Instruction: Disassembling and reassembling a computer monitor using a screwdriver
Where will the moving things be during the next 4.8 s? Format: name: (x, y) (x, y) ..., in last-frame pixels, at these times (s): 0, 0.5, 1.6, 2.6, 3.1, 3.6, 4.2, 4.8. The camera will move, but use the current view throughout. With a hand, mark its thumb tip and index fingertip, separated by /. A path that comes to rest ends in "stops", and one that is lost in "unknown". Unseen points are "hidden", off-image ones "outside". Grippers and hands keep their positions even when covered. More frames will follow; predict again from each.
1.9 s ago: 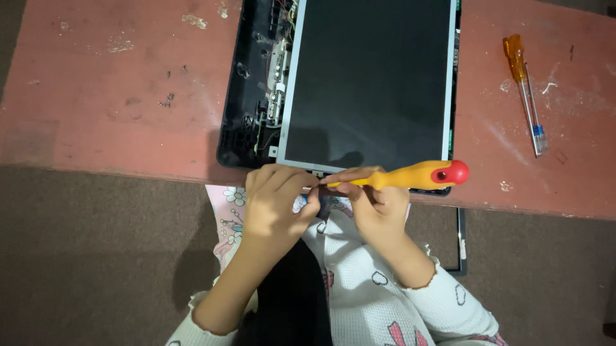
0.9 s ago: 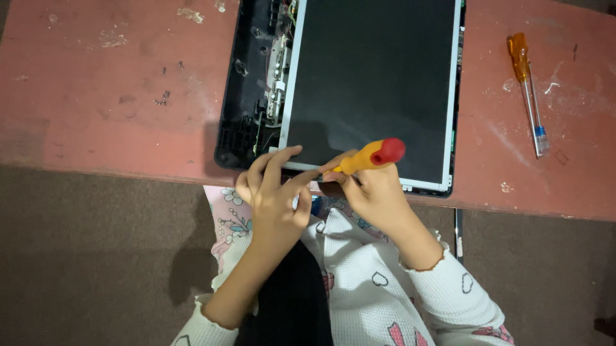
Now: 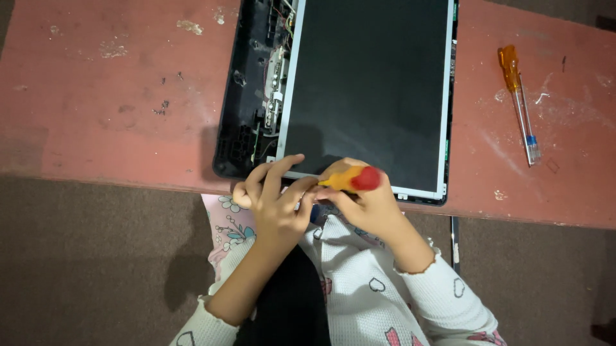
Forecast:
yellow screwdriver with red cap: (348, 179) (332, 168) (346, 168) (345, 170) (340, 164) (328, 168) (345, 173) (330, 167)
right hand: (314, 190)/(322, 193) (320, 179)/(323, 174) (323, 177)/(325, 177) (324, 177)/(330, 172) (316, 180)/(325, 174) (317, 182)/(325, 170) (311, 192)/(317, 173) (323, 181)/(323, 179)

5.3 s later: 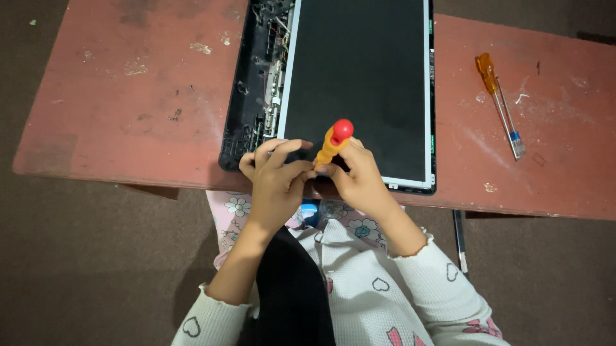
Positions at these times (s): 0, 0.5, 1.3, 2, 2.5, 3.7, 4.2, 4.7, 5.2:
yellow screwdriver with red cap: (332, 144) (326, 150) (315, 158) (317, 149) (342, 146) (401, 96) (433, 104) (484, 146) (483, 162)
tiny dark screw: hidden hidden hidden hidden hidden (286, 104) (310, 104) (388, 144) (409, 172)
left hand: (316, 168)/(310, 170) (300, 170)/(315, 172) (143, 124)/(150, 112) (165, 93)/(165, 98) (174, 99)/(179, 100) (255, 82)/(262, 93) (304, 104)/(306, 111) (384, 144)/(382, 152) (392, 173)/(399, 178)
right hand: (318, 164)/(319, 160) (346, 144)/(329, 134) (327, 143)/(310, 150) (314, 169)/(317, 136) (322, 149)/(329, 143) (349, 103)/(364, 99) (377, 107)/(388, 101) (448, 143)/(434, 143) (456, 161)/(447, 159)

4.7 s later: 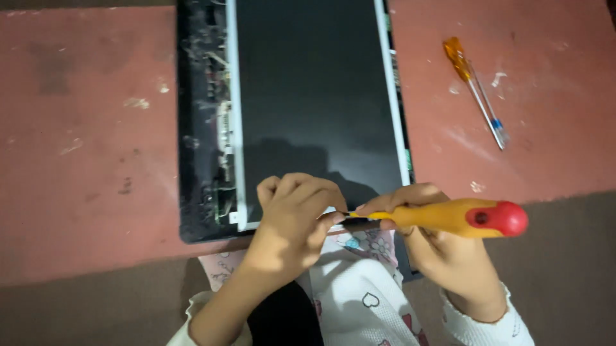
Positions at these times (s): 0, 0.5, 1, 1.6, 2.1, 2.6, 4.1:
yellow screwdriver with red cap: (443, 216) (451, 206) (428, 206) (422, 214) (417, 217) (428, 212) (197, 120)
tiny dark screw: (342, 213) (378, 216) (377, 220) (376, 221) hidden hidden hidden
left hand: (340, 209)/(340, 212) (362, 211)/(371, 215) (363, 211)/(371, 216) (362, 212)/(370, 214) (361, 206)/(370, 207) (363, 212)/(368, 211) (167, 258)/(169, 288)
right hand: (403, 217)/(390, 211) (422, 208)/(413, 204) (409, 210)/(392, 209) (400, 218)/(397, 212) (397, 221)/(395, 214) (398, 218)/(390, 209) (174, 158)/(175, 153)

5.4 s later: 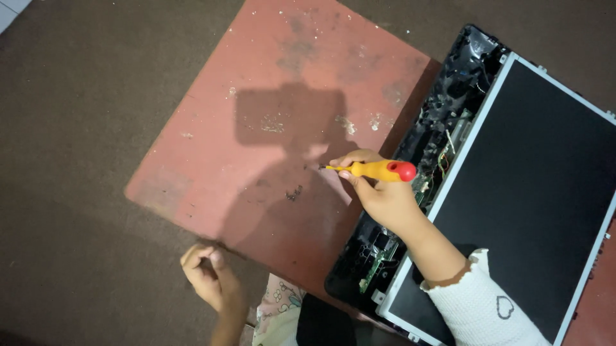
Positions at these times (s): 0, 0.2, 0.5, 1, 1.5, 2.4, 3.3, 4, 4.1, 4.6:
yellow screwdriver with red cap: (375, 170) (374, 172) (371, 174) (372, 183) (383, 183) (394, 179) (537, 327) outside outside outside
tiny dark screw: (321, 167) (322, 168) (323, 172) (317, 182) (318, 181) (321, 186) hidden hidden hidden hidden
left hand: (212, 254)/(211, 250) (215, 239)/(214, 236) (210, 252)/(213, 240) (273, 230)/(273, 224) (316, 183)/(311, 177) (326, 193)/(316, 178) (471, 322)/(466, 317) outside outside outside
right hand: (345, 172)/(343, 166) (344, 172)/(341, 169) (343, 174)/(339, 174) (333, 187)/(335, 181) (340, 187)/(343, 181) (349, 185)/(350, 181) (493, 324)/(485, 325) outside outside outside

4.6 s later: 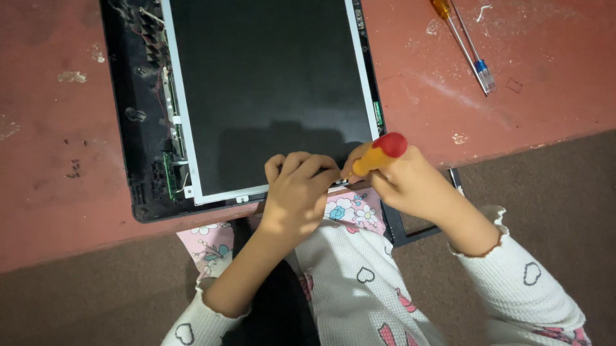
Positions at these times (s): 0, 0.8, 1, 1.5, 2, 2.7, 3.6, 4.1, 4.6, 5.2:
yellow screwdriver with red cap: (375, 157) (372, 177) (371, 178) (371, 178) (374, 168) (365, 166) (385, 150) (352, 168) (352, 184) (348, 160)
left hand: (330, 187)/(343, 180) (342, 181)/(347, 178) (337, 180)/(346, 179) (356, 196)/(354, 171) (358, 188)/(357, 163) (346, 179)/(346, 175) (360, 189)/(351, 172) (344, 180)/(345, 174) (349, 192)/(353, 176) (351, 186)/(350, 170)
right hand: (364, 170)/(350, 172) (354, 180)/(354, 178) (353, 179)/(352, 174) (350, 181)/(365, 183) (344, 185)/(350, 156) (339, 180)/(347, 178) (337, 177)/(348, 172) (347, 177)/(343, 176) (334, 181)/(346, 178) (340, 178)/(346, 177)

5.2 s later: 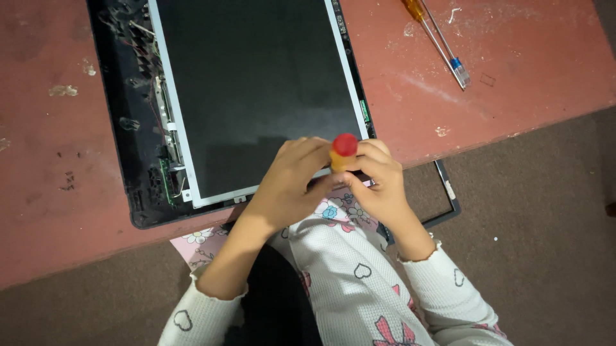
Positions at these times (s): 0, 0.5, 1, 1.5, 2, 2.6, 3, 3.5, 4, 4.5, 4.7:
yellow screwdriver with red cap: (342, 154) (362, 155) (364, 163) (382, 166) (370, 158) (360, 147) (343, 161) (368, 157) (369, 162) (349, 149) (224, 109)
left hand: (347, 177)/(345, 162) (346, 168)/(354, 148) (354, 175)/(350, 160) (354, 174)/(357, 164) (344, 169)/(352, 162) (347, 165)/(352, 147) (352, 196)/(357, 129) (367, 165)/(373, 173) (341, 151)/(362, 125) (197, 206)/(210, 192) (118, 236)/(139, 227)
right hand: (336, 171)/(340, 170) (340, 173)/(344, 168) (337, 177)/(344, 166) (343, 173)/(357, 174) (337, 174)/(346, 177) (337, 170)/(347, 176) (329, 174)/(337, 172) (431, 167)/(383, 156) (369, 175)/(388, 146) (346, 162)/(348, 128) (244, 123)/(247, 91)

